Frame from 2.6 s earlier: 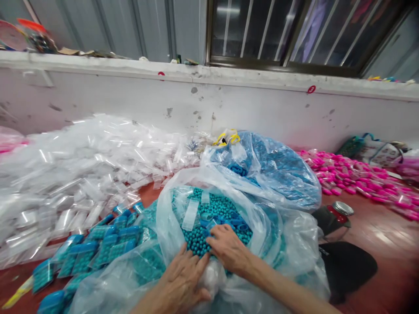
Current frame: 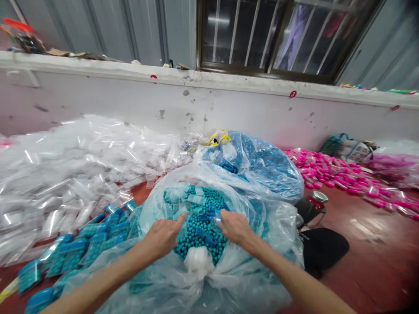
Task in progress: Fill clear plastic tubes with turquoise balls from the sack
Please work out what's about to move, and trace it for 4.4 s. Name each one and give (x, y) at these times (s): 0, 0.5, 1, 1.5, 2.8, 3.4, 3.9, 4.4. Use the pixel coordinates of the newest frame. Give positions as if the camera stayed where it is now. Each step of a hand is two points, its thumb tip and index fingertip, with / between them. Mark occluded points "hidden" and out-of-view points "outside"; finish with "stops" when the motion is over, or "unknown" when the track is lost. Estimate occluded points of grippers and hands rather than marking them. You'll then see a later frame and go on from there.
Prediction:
clear plastic tube: (173, 227) (183, 233) (180, 216) (196, 226) (199, 236) (202, 232) (197, 241) (212, 243)
left hand: (177, 237)/(188, 214) (188, 232)/(191, 224) (186, 223)/(185, 218) (200, 231)/(198, 229) (216, 236)/(209, 238) (211, 231)/(207, 227) (197, 249)/(200, 246) (214, 251)/(214, 244)
right hand: (219, 223)/(219, 222) (210, 232)/(209, 226) (214, 218)/(211, 211) (203, 232)/(199, 225) (223, 232)/(217, 231) (212, 235)/(209, 234) (204, 239)/(199, 241) (205, 218)/(206, 216)

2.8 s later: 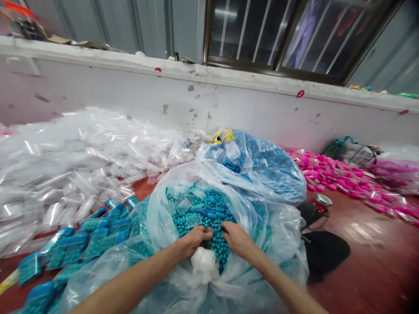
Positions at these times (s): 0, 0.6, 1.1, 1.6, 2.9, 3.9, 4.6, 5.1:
clear plastic tube: (204, 235) (206, 230) (198, 240) (213, 242) (208, 231) (208, 238) (204, 236) (206, 231)
left hand: (219, 236)/(211, 236) (213, 230)/(209, 226) (199, 247)/(202, 244) (216, 250)/(216, 243) (216, 226)/(212, 221) (217, 244)/(212, 237) (212, 240)/(208, 235) (216, 227)/(211, 231)
right hand: (225, 231)/(219, 230) (214, 234)/(211, 233) (207, 238)/(201, 240) (207, 216)/(208, 215) (218, 227)/(220, 230) (225, 229)/(222, 229) (226, 228)/(223, 228) (225, 221)/(221, 219)

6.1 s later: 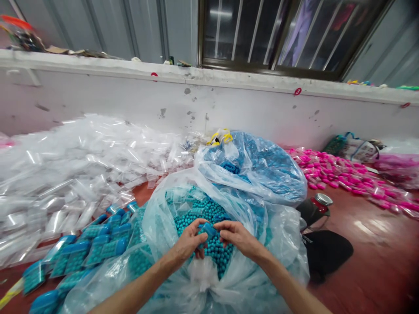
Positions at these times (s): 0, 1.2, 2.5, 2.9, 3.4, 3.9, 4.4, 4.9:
clear plastic tube: (204, 237) (205, 239) (96, 248) stops
blue plastic cap: (209, 229) (204, 227) (104, 235) stops
clear plastic tube: hidden hidden (195, 231) (206, 232) (206, 231) (202, 232) (199, 238) (205, 235)
left hand: (210, 235)/(209, 225) (207, 229)/(207, 224) (196, 235)/(196, 234) (216, 232)/(213, 233) (211, 231)/(209, 229) (197, 231)/(202, 219) (198, 242)/(202, 235) (214, 235)/(212, 232)
right hand: (217, 234)/(211, 226) (198, 254)/(202, 220) (222, 230)/(221, 230) (221, 228)/(217, 231) (220, 226)/(214, 220) (222, 226)/(217, 219) (233, 226)/(227, 226) (219, 230)/(215, 225)

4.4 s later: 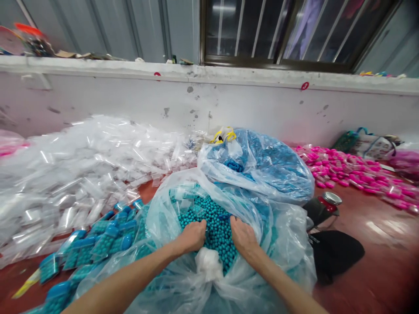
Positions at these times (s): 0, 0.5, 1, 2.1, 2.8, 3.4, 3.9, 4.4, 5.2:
clear plastic tube: (202, 235) (208, 232) (205, 229) (207, 235) (208, 239) (204, 246) (188, 241) (107, 248) (107, 248)
blue plastic cap: (232, 222) (225, 224) (214, 221) (210, 229) (209, 229) (204, 233) (190, 230) (110, 235) (110, 235)
left hand: (202, 239)/(205, 233) (218, 233)/(215, 230) (214, 228)/(210, 224) (214, 234)/(212, 227) (214, 235)/(213, 220) (214, 232)/(211, 230) (191, 231)/(192, 227) (185, 216)/(196, 208) (213, 228)/(215, 224)
right hand: (236, 224)/(231, 224) (222, 228)/(218, 223) (218, 223)/(212, 216) (216, 223)/(215, 214) (203, 257)/(207, 221) (202, 256)/(202, 229) (198, 258)/(200, 222) (221, 215)/(225, 214) (224, 219)/(219, 220)

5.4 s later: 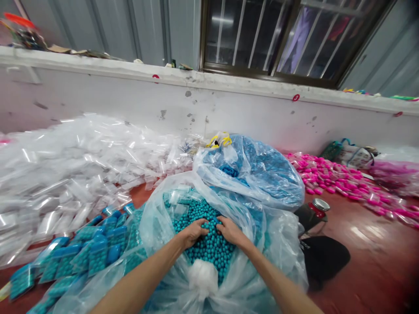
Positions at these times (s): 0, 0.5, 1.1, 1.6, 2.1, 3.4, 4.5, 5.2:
clear plastic tube: (204, 229) (203, 231) (201, 233) (199, 236) (201, 235) (120, 228) (109, 243) (109, 243)
blue plastic cap: (219, 222) (214, 219) (205, 223) (202, 228) (200, 223) hidden (111, 257) (111, 257)
left hand: (210, 233)/(209, 228) (209, 229)/(205, 228) (208, 225)/(204, 216) (205, 231)/(205, 224) (204, 227)/(203, 216) (138, 217)/(146, 209) (188, 238)/(200, 231) (210, 225)/(204, 225)
right hand: (219, 224)/(214, 223) (217, 222)/(214, 210) (211, 223)/(205, 224) (211, 228)/(207, 220) (194, 255)/(202, 216) (196, 229)/(190, 233) (224, 227)/(221, 230) (223, 225)/(221, 225)

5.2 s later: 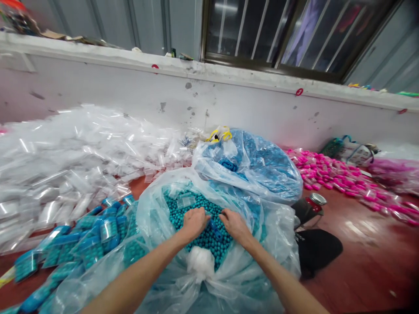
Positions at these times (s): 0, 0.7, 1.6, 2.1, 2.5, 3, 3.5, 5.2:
clear plastic sack of turquoise balls: (200, 240) (200, 240) (200, 240) (200, 240) (200, 240) (200, 240) (200, 240) (202, 224)
clear plastic tube: (205, 218) (204, 234) (205, 225) (205, 227) (204, 228) (201, 230) (203, 231) hidden
blue plastic cap: (221, 215) (225, 220) (214, 216) (209, 217) (207, 218) (205, 221) (204, 220) hidden
left hand: (208, 217)/(203, 216) (205, 237)/(208, 235) (213, 225)/(209, 223) (211, 220)/(210, 216) (211, 220)/(209, 213) (207, 222)/(206, 217) (209, 224)/(209, 215) (221, 226)/(231, 228)
right hand: (221, 217)/(219, 217) (227, 224)/(222, 225) (218, 218)/(212, 215) (214, 220)/(207, 217) (214, 220)/(213, 231) (212, 220)/(209, 209) (196, 244)/(200, 215) (262, 205)/(258, 203)

